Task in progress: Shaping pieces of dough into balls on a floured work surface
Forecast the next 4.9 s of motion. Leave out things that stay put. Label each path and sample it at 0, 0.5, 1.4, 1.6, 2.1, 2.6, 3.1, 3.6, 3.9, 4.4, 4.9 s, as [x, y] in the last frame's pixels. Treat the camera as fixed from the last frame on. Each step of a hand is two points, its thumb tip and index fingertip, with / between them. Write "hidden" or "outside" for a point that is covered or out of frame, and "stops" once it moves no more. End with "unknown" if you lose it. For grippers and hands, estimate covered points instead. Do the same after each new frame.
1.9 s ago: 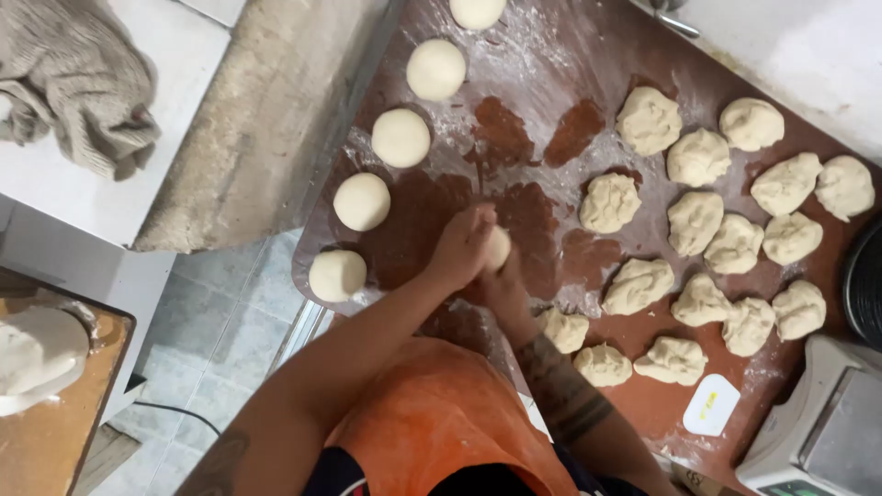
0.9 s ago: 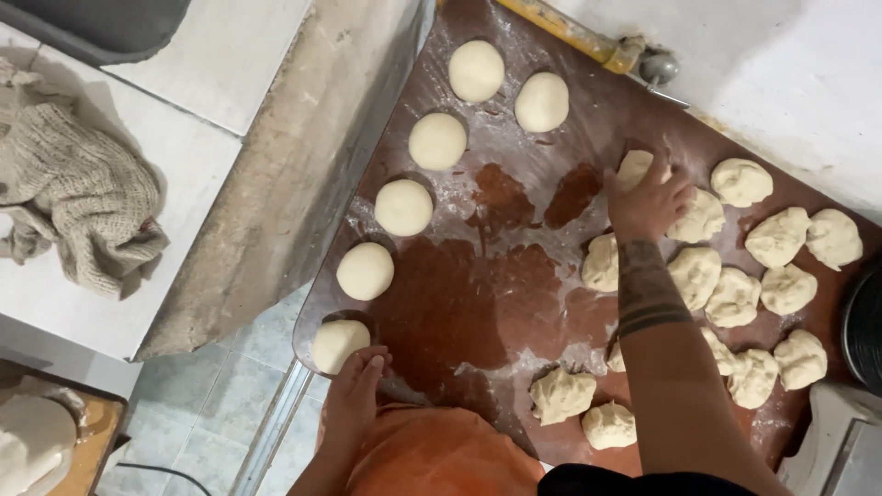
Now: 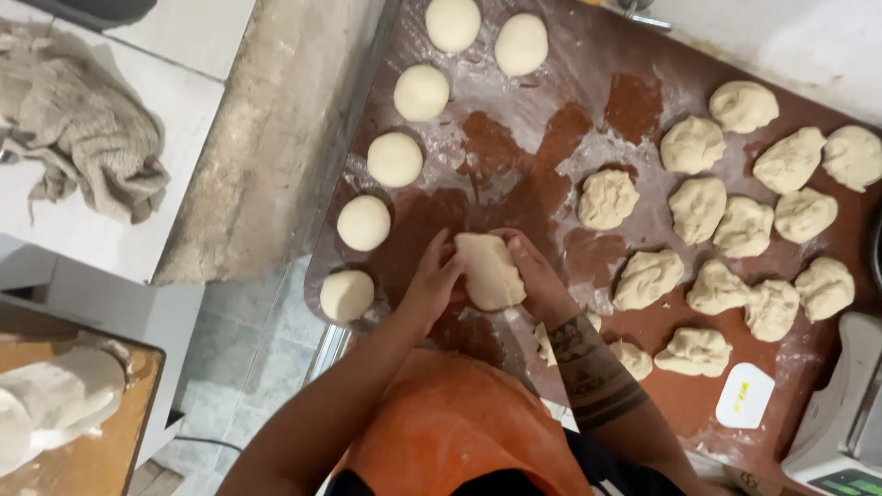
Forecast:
piece of dough: [489, 270] [517, 307] [481, 318] [476, 295] [500, 309] [488, 302] [497, 282] [489, 274] [477, 302] [478, 294] [471, 295]
left hand: [464, 245]/[446, 231] [503, 266]/[488, 246] [492, 302]/[489, 288] [483, 256]/[476, 267] [502, 285]/[497, 280] [479, 250]/[477, 253] [498, 253]/[485, 278] [479, 237]/[481, 249] [459, 249]/[461, 272] [453, 247]/[489, 245] [462, 252]/[487, 259]
right hand: [512, 236]/[489, 231] [525, 270]/[517, 268] [496, 269]/[496, 280] [532, 289]/[519, 268] [519, 259]/[511, 280] [483, 292]/[493, 287] [507, 265]/[513, 272] [509, 268]/[508, 250] [479, 287]/[490, 294] [471, 286]/[482, 284] [470, 275]/[484, 281]

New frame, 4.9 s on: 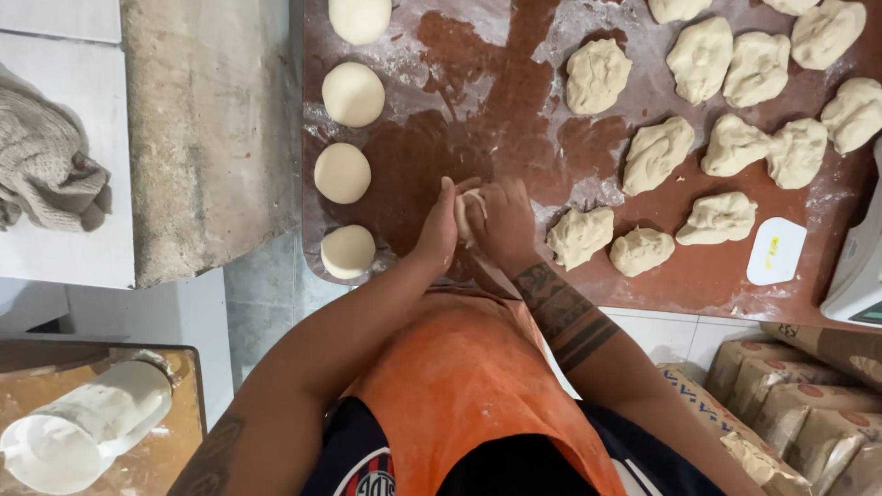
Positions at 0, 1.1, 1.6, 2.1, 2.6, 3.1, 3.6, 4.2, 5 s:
piece of dough: [470, 216] [465, 218] [463, 204] [477, 207] [479, 216] [483, 219] [463, 177] [465, 92] [447, 14]
left hand: [450, 174]/[480, 175] [443, 169]/[473, 179] [433, 178]/[468, 174] [437, 171]/[474, 155] [438, 164]/[487, 163] [463, 168]/[473, 163] [488, 159]/[465, 118] [479, 63]/[458, 78] [436, 192]/[447, 186]
right hand: [466, 197]/[482, 200] [468, 204]/[476, 201] [444, 208]/[471, 185] [474, 190]/[499, 193] [483, 205]/[495, 206] [472, 192]/[490, 205] [530, 196]/[526, 199] [546, 255]/[540, 256] [576, 102]/[581, 62]

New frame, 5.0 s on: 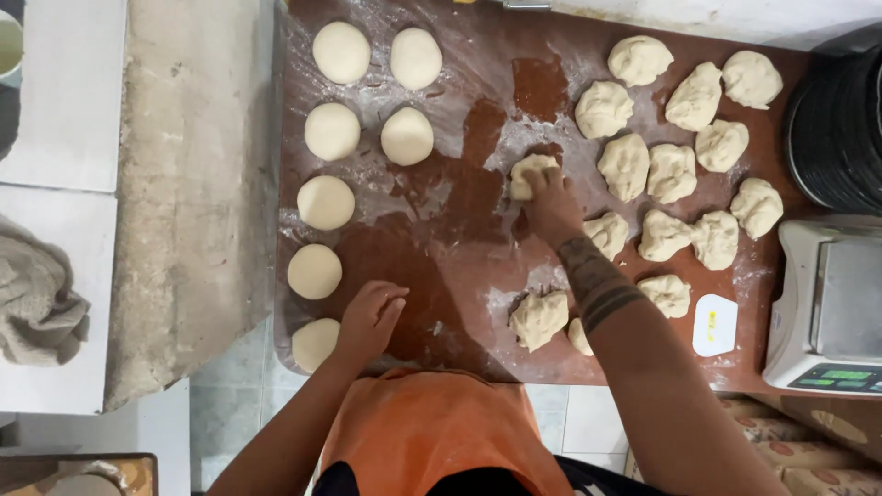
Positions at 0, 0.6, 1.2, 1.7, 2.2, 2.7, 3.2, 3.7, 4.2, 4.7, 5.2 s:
piece of dough: [532, 176] [461, 300] [448, 312] [465, 327] [457, 306] [470, 306] [457, 314] [457, 320] [447, 318] [457, 312] [440, 322]
left hand: [399, 298]/[409, 290] [450, 267]/[455, 283] [444, 270]/[442, 285] [461, 307]/[455, 293] [448, 282]/[444, 295] [455, 285]/[462, 285] [435, 277]/[446, 289] [458, 294]/[460, 293] [442, 287]/[441, 272] [438, 264]/[444, 270] [418, 291]/[440, 275]
right hand: [524, 205]/[525, 172] [488, 295]/[485, 272] [472, 305]/[465, 288] [465, 295]/[470, 289] [459, 309]/[469, 310] [488, 295]/[474, 275] [470, 293]/[454, 292] [462, 282]/[467, 296] [441, 312]/[449, 309] [458, 300]/[461, 302] [421, 342]/[435, 289]

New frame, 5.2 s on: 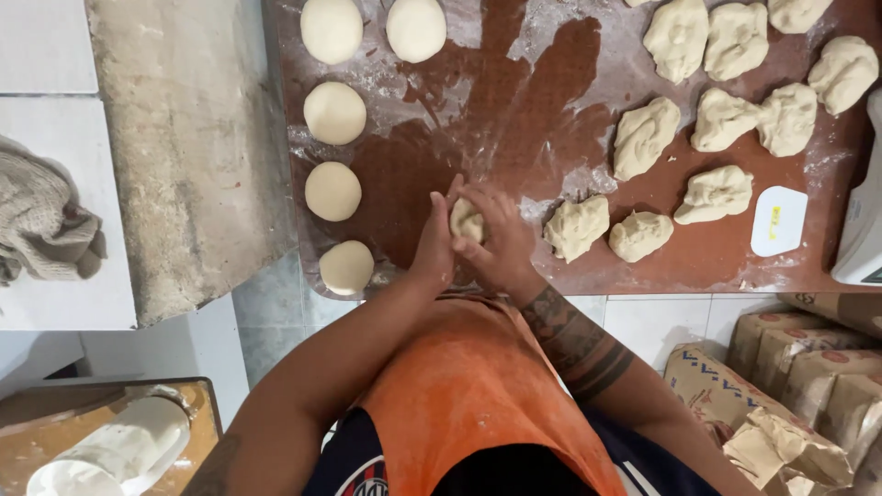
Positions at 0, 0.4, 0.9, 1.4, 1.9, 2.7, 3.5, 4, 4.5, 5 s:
piece of dough: [467, 220] [475, 235] [473, 240] [468, 238] [457, 244] [462, 246] [469, 238] [463, 236] [433, 220] [431, 168]
left hand: [440, 187]/[464, 175] [432, 189]/[473, 191] [441, 190]/[470, 192] [434, 189]/[460, 191] [440, 193]/[471, 201] [424, 189]/[449, 191] [414, 185]/[453, 173] [438, 174]/[465, 174] [436, 198]/[438, 197] [468, 251]/[462, 233]
right hand: [448, 243]/[458, 189] [473, 221]/[481, 218] [466, 235]/[477, 228] [457, 226]/[474, 225] [446, 237]/[462, 231] [449, 234]/[468, 239] [459, 219]/[474, 226] [464, 214]/[477, 231] [515, 217]/[500, 213] [517, 260]/[514, 258]

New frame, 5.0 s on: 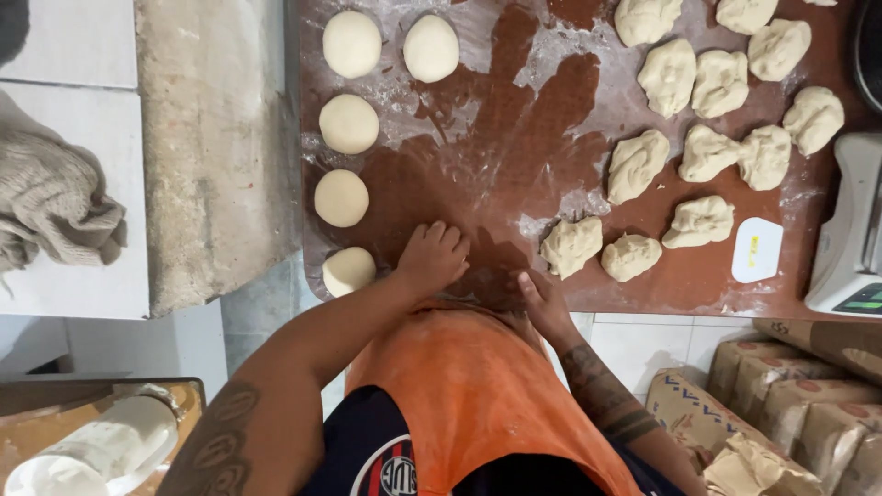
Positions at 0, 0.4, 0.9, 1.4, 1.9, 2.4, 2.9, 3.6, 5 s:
piece of dough: [435, 181] [435, 143] [435, 130] [443, 136] stops
piece of dough: [571, 245] [571, 245] [571, 245] [556, 220] [545, 234] [549, 247] [551, 219] [546, 214] [530, 211]
left hand: [467, 261]/[463, 243] [439, 122]/[424, 106] [462, 162]/[449, 133] [468, 255]/[466, 243] [535, 216]/[534, 215] [559, 213]/[545, 210] [551, 188]/[542, 195] [548, 194]/[540, 203] [537, 189]/[531, 198]
right hand: [514, 272]/[509, 270] [534, 300]/[536, 296] [550, 280]/[583, 242] [553, 224]/[569, 207] [581, 248]/[565, 206] [568, 203]/[545, 219] [573, 188]/[572, 188] [562, 191]/[545, 182] [528, 214]/[533, 207]

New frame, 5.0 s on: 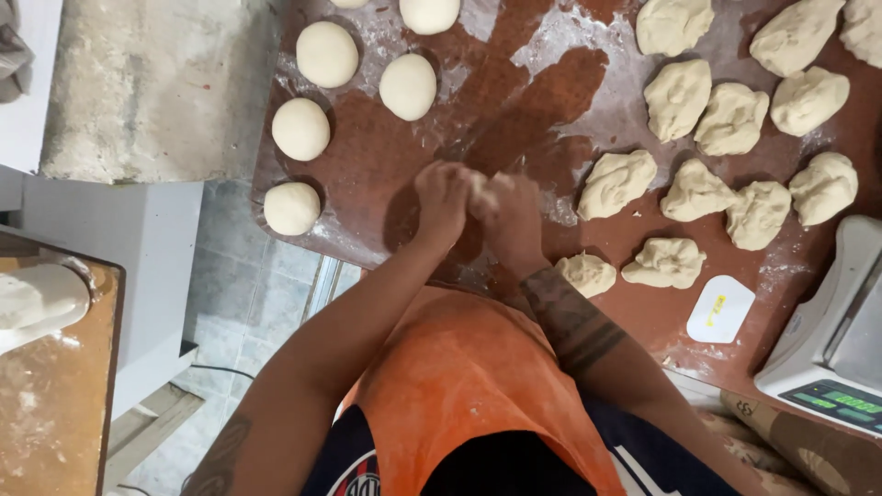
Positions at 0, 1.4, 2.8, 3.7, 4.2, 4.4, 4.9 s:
piece of dough: [477, 192] [471, 219] [466, 218] [469, 233] [456, 215] [468, 229] [458, 235]
left hand: [471, 161]/[471, 174] [440, 181]/[440, 184] [430, 176]/[470, 164] [428, 176]/[458, 178] [419, 170]/[473, 178] [422, 172]/[474, 169] [424, 184]/[457, 175]
right hand: [475, 195]/[485, 191] [467, 195]/[474, 207] [463, 209]/[484, 212] [469, 218]/[476, 223] [440, 204]/[461, 221] [471, 216]/[483, 226] [458, 219]/[468, 231]

